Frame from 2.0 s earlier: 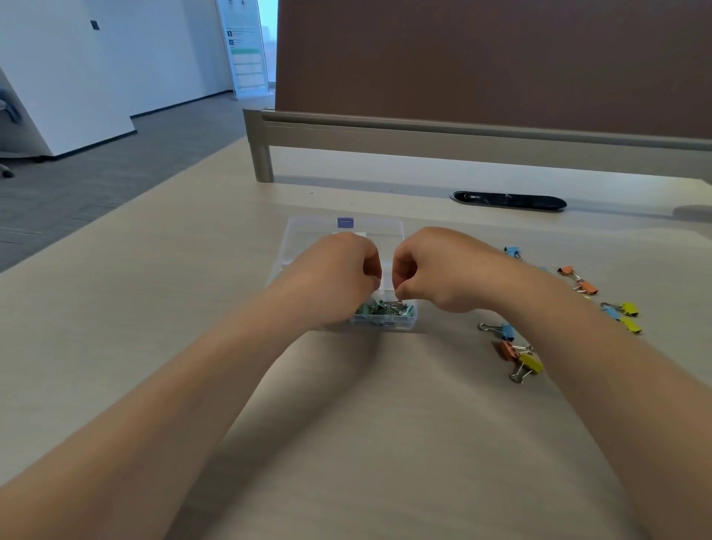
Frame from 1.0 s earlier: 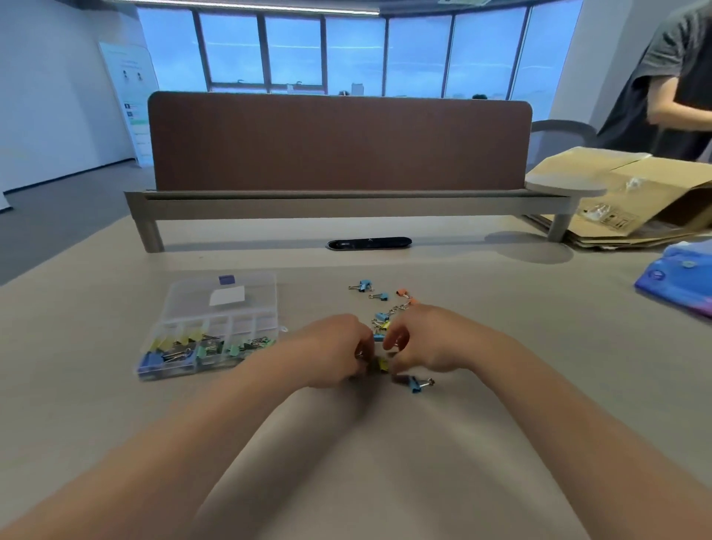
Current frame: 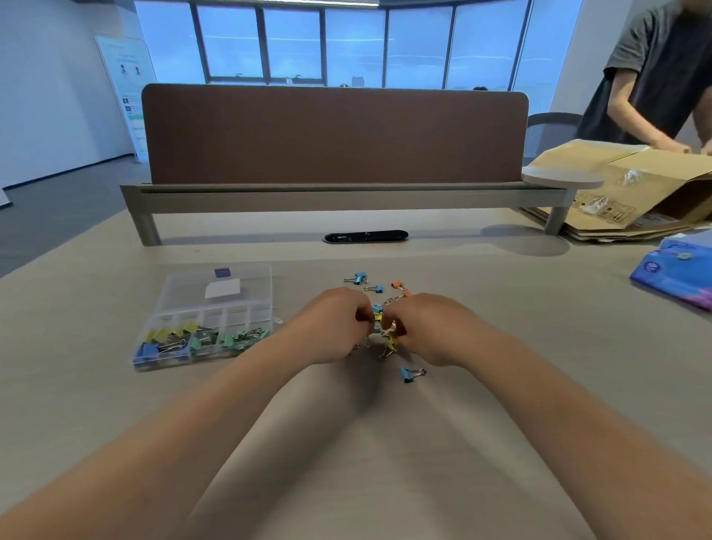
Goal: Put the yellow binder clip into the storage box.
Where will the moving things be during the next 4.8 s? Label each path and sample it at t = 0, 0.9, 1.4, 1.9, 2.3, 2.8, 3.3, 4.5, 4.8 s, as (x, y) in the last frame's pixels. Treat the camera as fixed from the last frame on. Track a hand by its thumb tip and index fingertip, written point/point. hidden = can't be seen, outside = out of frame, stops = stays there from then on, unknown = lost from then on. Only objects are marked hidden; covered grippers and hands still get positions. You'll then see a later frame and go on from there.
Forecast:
yellow binder clip: hidden (319, 302) (230, 291) (226, 313) (231, 320) (231, 325) hidden hidden hidden
yellow binder clip: (384, 316) (349, 303) (251, 280) (244, 302) (241, 303) (243, 300) (239, 304) (228, 320) (228, 324)
left hand: (370, 318)/(373, 325) (310, 291)/(320, 293) (220, 281)/(227, 282) (219, 299)/(223, 301) (227, 305)/(228, 308) (234, 308)/(232, 312) (230, 309)/(234, 312) (232, 301)/(236, 308) (232, 307)/(233, 314)
right hand: (399, 338)/(384, 329) (345, 312)/(343, 309) (255, 281)/(240, 274) (243, 292)/(246, 296) (239, 291)/(241, 294) (246, 289)/(245, 293) (245, 287)/(241, 297) (251, 281)/(243, 288) (255, 280)/(243, 284)

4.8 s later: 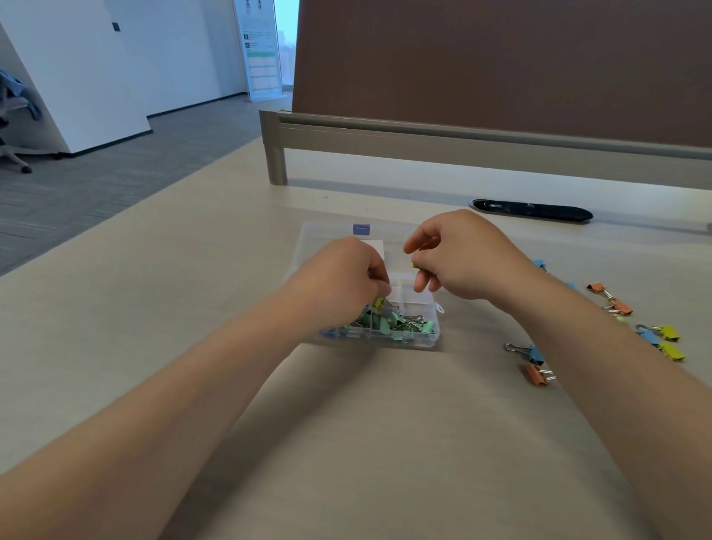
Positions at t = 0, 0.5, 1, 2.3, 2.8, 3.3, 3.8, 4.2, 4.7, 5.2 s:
yellow binder clip: hidden (424, 273) (395, 263) (392, 287) (394, 297) stops
yellow binder clip: hidden hidden hidden hidden hidden hidden (612, 348) (612, 348) (610, 344) (575, 312)
yellow binder clip: hidden hidden hidden hidden hidden hidden (639, 357) (639, 357) (660, 335) (622, 308)
left hand: (387, 280)/(387, 289) (382, 285)/(386, 292) (387, 269)/(387, 277) (375, 263)/(378, 273) (381, 278)/(378, 282) (396, 257)/(394, 274) (558, 320)/(543, 319) (583, 326)/(613, 314) (591, 329)/(602, 323) (598, 302)/(603, 310)
right hand: (421, 251)/(404, 254) (418, 255)/(405, 255) (401, 262)/(392, 257) (393, 277)/(389, 283) (393, 287)/(390, 288) (412, 253)/(416, 265) (583, 284)/(581, 302) (652, 350)/(619, 325) (654, 342)/(660, 333) (607, 337)/(593, 319)

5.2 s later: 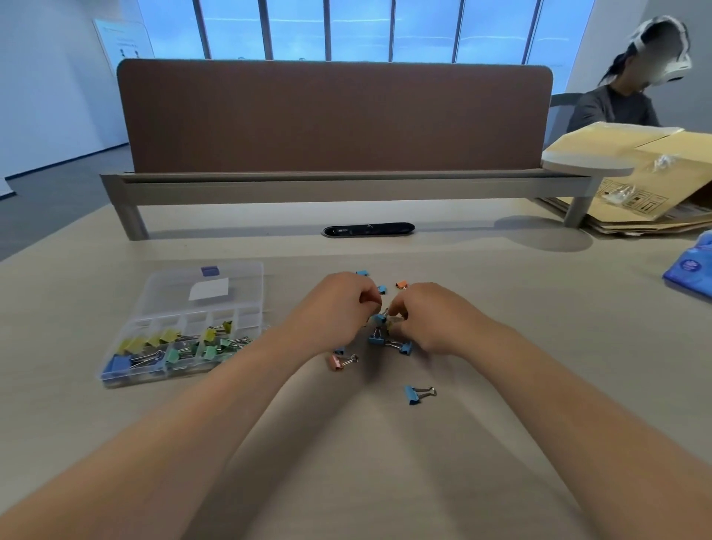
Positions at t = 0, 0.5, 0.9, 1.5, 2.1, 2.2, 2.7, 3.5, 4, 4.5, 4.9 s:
yellow binder clip: (352, 308) (307, 287) (236, 299) (244, 321) (235, 325) (234, 326) (227, 329) stops
yellow binder clip: (383, 298) (348, 284) (262, 279) (253, 285) (255, 287) (254, 288) (250, 296) (239, 301) (237, 314) (241, 326) (240, 330)
yellow binder clip: (389, 323) (327, 297) (271, 274) (262, 280) (262, 284) (262, 284) (258, 290) (248, 295) (249, 295) (262, 290) (253, 292)
left hand: (374, 296)/(381, 302) (306, 264)/(311, 273) (229, 285)/(241, 288) (239, 304)/(246, 305) (244, 310)/(245, 314) (244, 312)/(247, 316) (245, 300)/(244, 311) (229, 287)/(238, 298) (238, 301)/(237, 299) (244, 312)/(246, 314) (241, 311)/(244, 312)
right hand: (390, 321)/(387, 310) (338, 292)/(341, 290) (264, 280)/(270, 290) (253, 288)/(260, 296) (253, 290)/(258, 294) (253, 291)/(258, 294) (247, 300)/(254, 300) (237, 307)/(242, 305) (240, 305)/(243, 302) (253, 294)/(254, 292) (258, 298)/(245, 290)

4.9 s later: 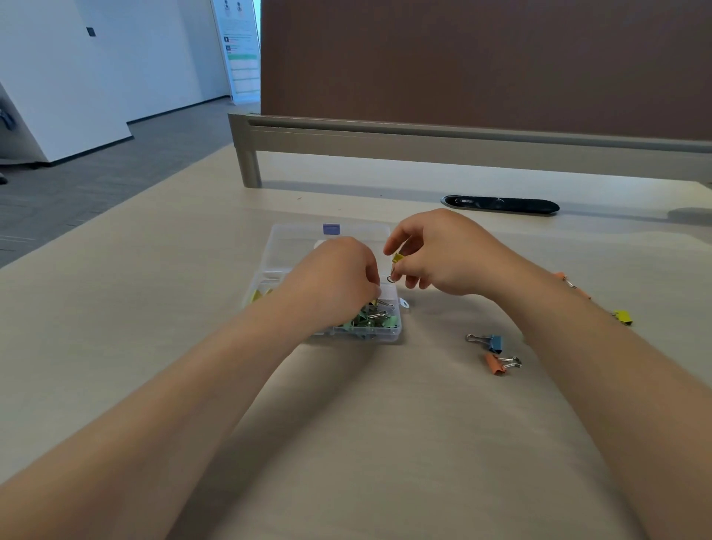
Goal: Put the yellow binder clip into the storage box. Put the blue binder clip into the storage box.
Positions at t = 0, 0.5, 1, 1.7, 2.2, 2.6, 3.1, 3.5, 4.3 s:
yellow binder clip: (397, 261) (389, 274) (384, 281) (390, 284) (389, 289) (389, 292) (387, 294) (389, 296) hidden
left hand: (377, 280)/(378, 282) (371, 265)/(377, 272) (371, 271)/(378, 277) (374, 268)/(378, 274) (372, 269)/(380, 275) (372, 273)/(377, 279) (367, 268)/(376, 279) (370, 273)/(380, 278) (526, 269)/(525, 276)
right hand: (397, 268)/(385, 257) (388, 269)/(387, 268) (385, 279)/(384, 280) (390, 273)/(384, 284) (389, 277)/(386, 286) (389, 282)/(388, 287) (392, 285)/(387, 290) (392, 283)/(384, 289) (565, 307)/(557, 324)

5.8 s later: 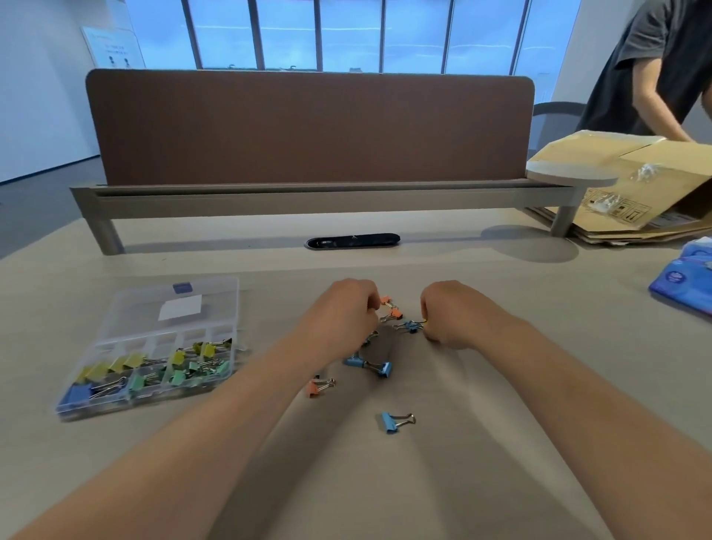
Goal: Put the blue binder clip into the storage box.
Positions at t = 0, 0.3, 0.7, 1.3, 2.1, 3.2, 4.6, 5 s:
yellow binder clip: (370, 334) (350, 311) (259, 299) (206, 325) (217, 329) hidden hidden hidden
yellow binder clip: hidden (414, 314) (262, 299) (210, 300) (215, 299) (214, 301) (194, 290) (202, 316)
left hand: (365, 304)/(378, 302) (332, 295)/(353, 296) (240, 278)/(260, 282) (197, 310)/(207, 313) (219, 309)/(218, 314) (214, 318)/(215, 328) (218, 298)/(210, 298) (206, 300)/(215, 305)
right hand: (437, 325)/(441, 326) (433, 318)/(440, 317) (285, 304)/(287, 303) (232, 307)/(232, 309) (231, 304)/(236, 307) (232, 305)/(237, 310) (214, 299)/(218, 307) (234, 299)/(238, 303)

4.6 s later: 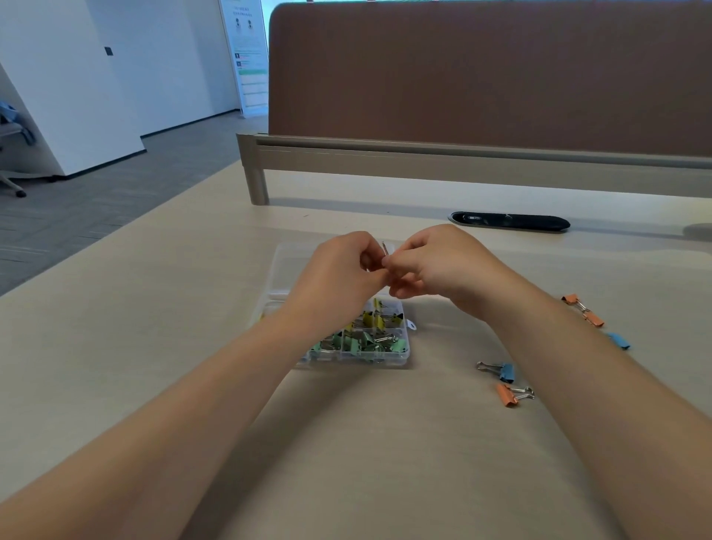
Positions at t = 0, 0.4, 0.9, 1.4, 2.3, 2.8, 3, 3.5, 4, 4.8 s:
yellow binder clip: (386, 256) (386, 285) (388, 301) (384, 305) hidden hidden hidden hidden hidden hidden
yellow binder clip: hidden (405, 259) (406, 265) (398, 273) (393, 289) (391, 299) stops
left hand: (395, 267)/(385, 265) (378, 267)/(386, 274) (385, 282)/(386, 286) (390, 286)/(385, 288) (385, 288)/(375, 268) (382, 287)/(381, 284) (380, 286)/(381, 287) (381, 288)/(382, 284) (385, 264)/(382, 270) (520, 366)/(531, 358)
right hand: (390, 268)/(392, 277) (407, 271)/(410, 275) (398, 278)/(414, 277) (394, 281)/(406, 282) (398, 283)/(395, 291) (404, 287)/(392, 292) (400, 292)/(392, 294) (399, 292)/(394, 297) (398, 278)/(408, 293) (588, 384)/(555, 351)

